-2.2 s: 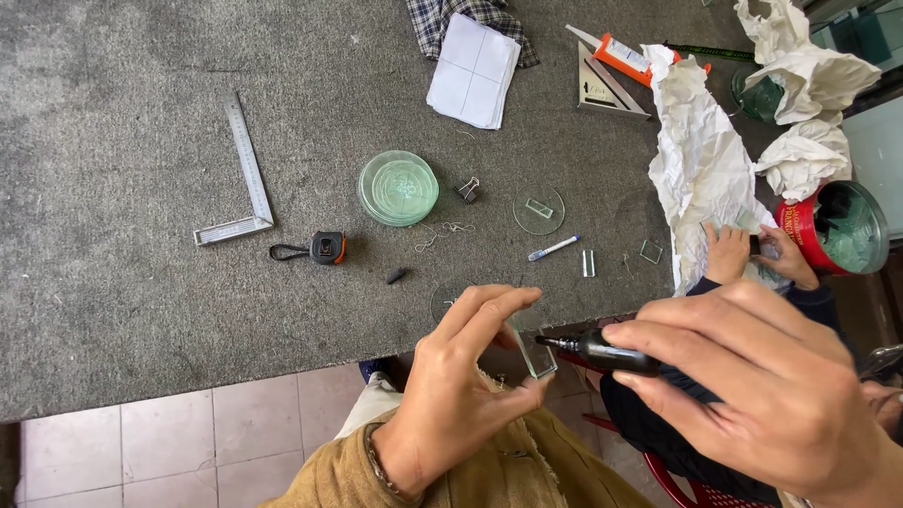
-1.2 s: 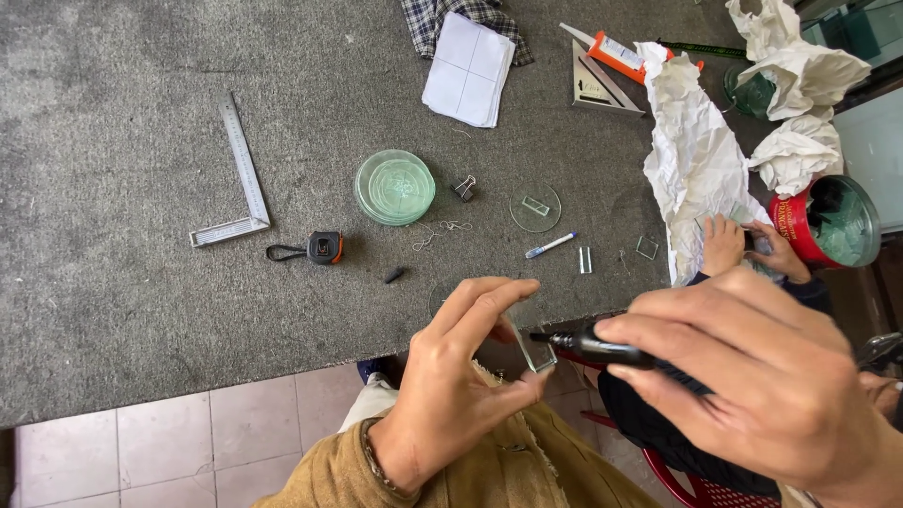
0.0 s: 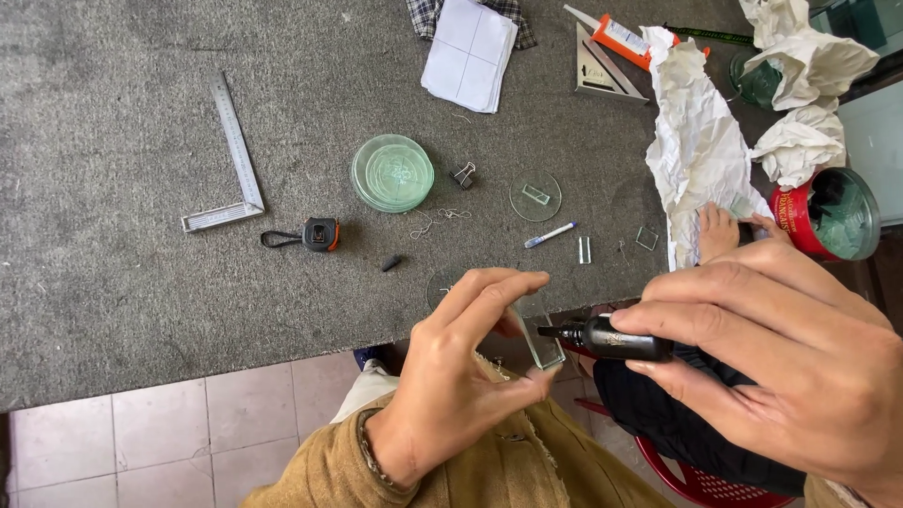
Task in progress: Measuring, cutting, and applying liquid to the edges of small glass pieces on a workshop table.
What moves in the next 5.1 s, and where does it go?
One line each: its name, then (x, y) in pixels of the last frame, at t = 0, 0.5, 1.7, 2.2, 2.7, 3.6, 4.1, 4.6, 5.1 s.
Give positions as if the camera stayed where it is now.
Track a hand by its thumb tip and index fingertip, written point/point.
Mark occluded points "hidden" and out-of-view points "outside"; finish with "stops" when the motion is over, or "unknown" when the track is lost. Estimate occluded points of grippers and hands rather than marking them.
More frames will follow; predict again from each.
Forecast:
small rectangular glass piece: (539, 336) (540, 334) (545, 315) (567, 320) (572, 326) (527, 321) (513, 310) (376, 293) (350, 302)
black glue bottle: (615, 339) (646, 325) (616, 320) (646, 325) (654, 329) (544, 278) (536, 281) stops
small black nozzle cap: (392, 262) (392, 262) (392, 262) (392, 262) (392, 262) (392, 262) (392, 262) (392, 262) (421, 259)
left hand: (549, 360)/(547, 284) (548, 361)/(545, 282) (558, 345)/(552, 274) (572, 355)/(576, 283) (577, 357)/(582, 284) (532, 350)/(534, 279) (513, 342)/(515, 267) (390, 318)/(367, 246) (368, 330)/(347, 265)
right hand: (631, 353)/(620, 317) (653, 340)/(660, 293) (629, 331)/(618, 308) (663, 336)/(652, 309) (663, 337)/(656, 308) (535, 288)/(540, 272) (531, 294)/(549, 265) (496, 333)/(490, 321) (419, 262)/(418, 254)

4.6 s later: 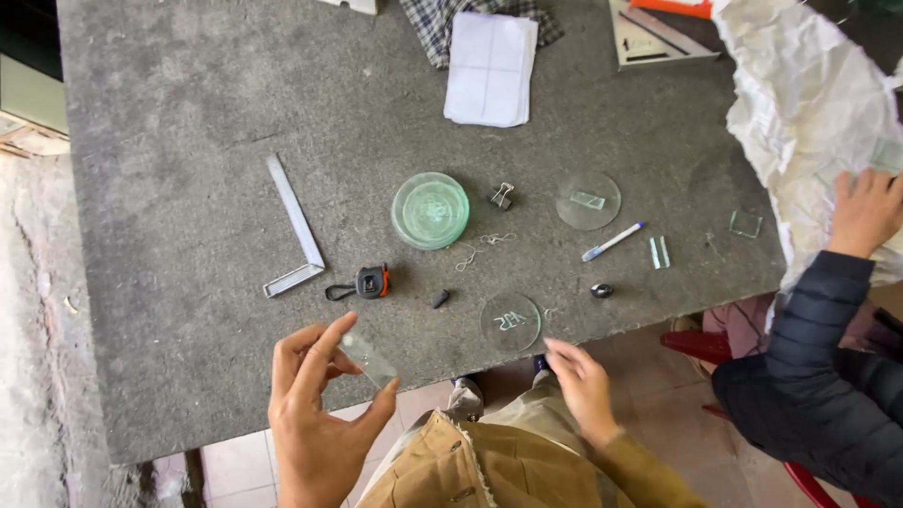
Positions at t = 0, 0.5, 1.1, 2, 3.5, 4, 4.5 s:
small rectangular glass piece: (368, 358) (357, 364) (406, 350) (480, 357) (523, 315) stops
small black nozzle cap: (440, 298) (461, 288) (610, 288) stops
left hand: (389, 379)/(350, 316) (379, 387)/(348, 330) (421, 371)/(399, 309) (487, 376)/(476, 312) (510, 319)/(515, 303) stops
right hand: (551, 356)/(546, 343) (459, 292)/(458, 284) (606, 294)/(609, 284) (495, 373)/(482, 362) (525, 328)/(530, 316) stops

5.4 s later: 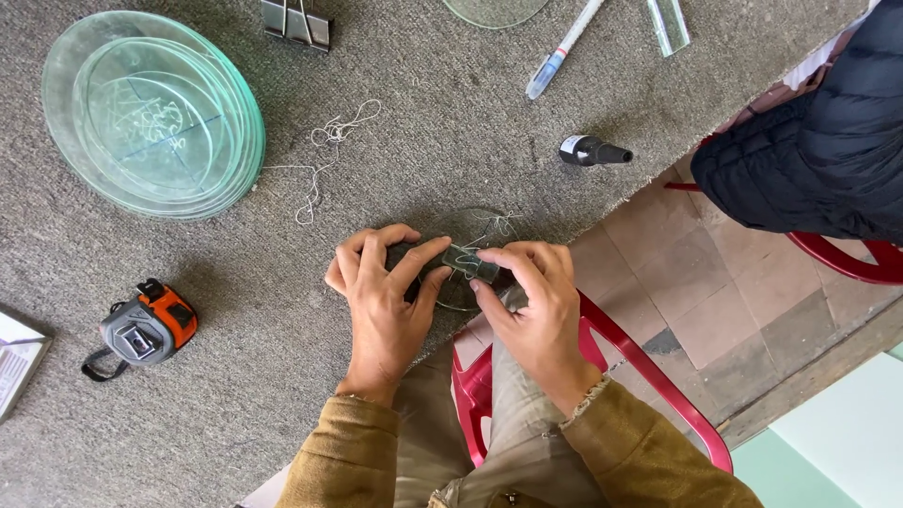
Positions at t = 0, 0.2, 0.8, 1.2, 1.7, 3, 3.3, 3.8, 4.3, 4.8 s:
left hand: (449, 265)/(445, 243) (450, 270)/(437, 233) (509, 311)/(409, 297) (502, 294)/(409, 300) (484, 296)/(397, 276) (477, 270)/(432, 245) (478, 270)/(431, 246) (479, 271)/(422, 240) (481, 274)/(420, 244) (473, 278)/(416, 246)
right hand: (477, 279)/(481, 257) (475, 282)/(482, 254) (541, 266)/(524, 235) (524, 264)/(516, 224) (516, 264)/(510, 224) (489, 259)/(466, 231) (489, 260)/(469, 232) (491, 260)/(468, 229) (505, 255)/(473, 225) (499, 254)/(471, 229)

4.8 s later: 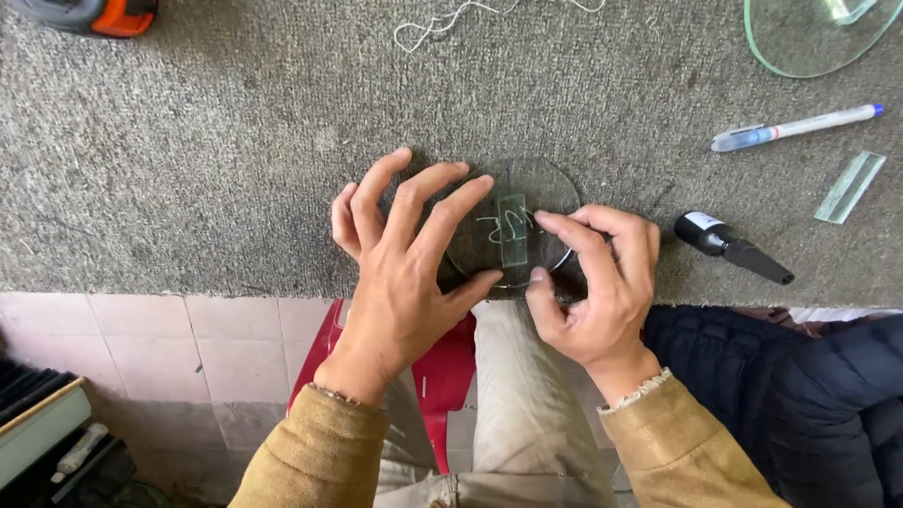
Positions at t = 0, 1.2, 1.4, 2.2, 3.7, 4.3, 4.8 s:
right hand: (547, 265)/(544, 219) (535, 258)/(552, 211) (530, 259)/(546, 214) (534, 254)/(547, 211) stops

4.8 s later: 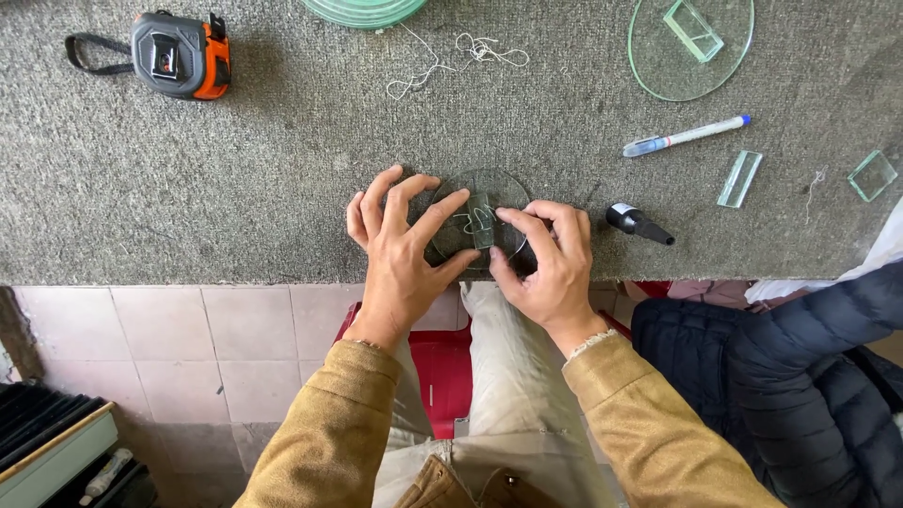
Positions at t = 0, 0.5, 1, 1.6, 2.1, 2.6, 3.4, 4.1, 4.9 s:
small rectangular glass piece: (481, 220) (482, 223) (482, 223) (482, 223) (482, 223) (482, 223) (486, 223) (480, 236) (467, 255)
round glass disc with white marking: (481, 219) (481, 219) (481, 219) (481, 219) (481, 219) (481, 219) (484, 218) (479, 233) (466, 249)
left hand: (473, 255)/(464, 196) (482, 272)/(427, 167) (379, 291)/(344, 230) (371, 302)/(350, 269) (362, 248)/(291, 246) (392, 277)/(382, 240) (436, 284)/(432, 236) (447, 303)/(428, 259) (435, 291)/(425, 284)
right hand: (496, 245)/(501, 212) (507, 255)/(511, 207) (544, 348)/(544, 309) (649, 323)/(662, 284) (647, 312)/(688, 254) (594, 354)/(583, 320) (557, 238)/(541, 173) (544, 254)/(519, 186) (530, 269)/(490, 210)

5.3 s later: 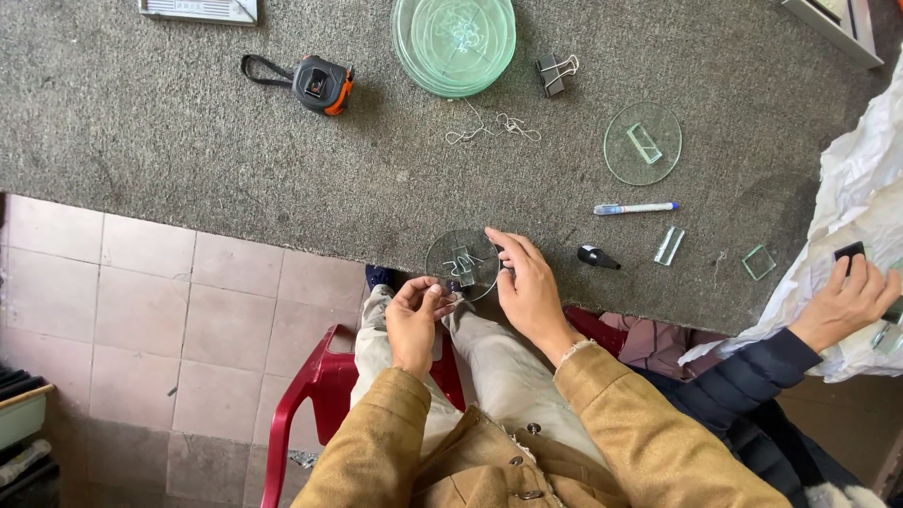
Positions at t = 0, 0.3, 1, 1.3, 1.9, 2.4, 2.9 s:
left hand: (437, 287)/(438, 281) (418, 288)/(412, 277) (454, 295)/(441, 240) (457, 293)/(445, 242) stops
right hand: (508, 275)/(488, 232) (498, 279)/(490, 238) (477, 290)/(474, 239) (476, 289)/(472, 238) stops

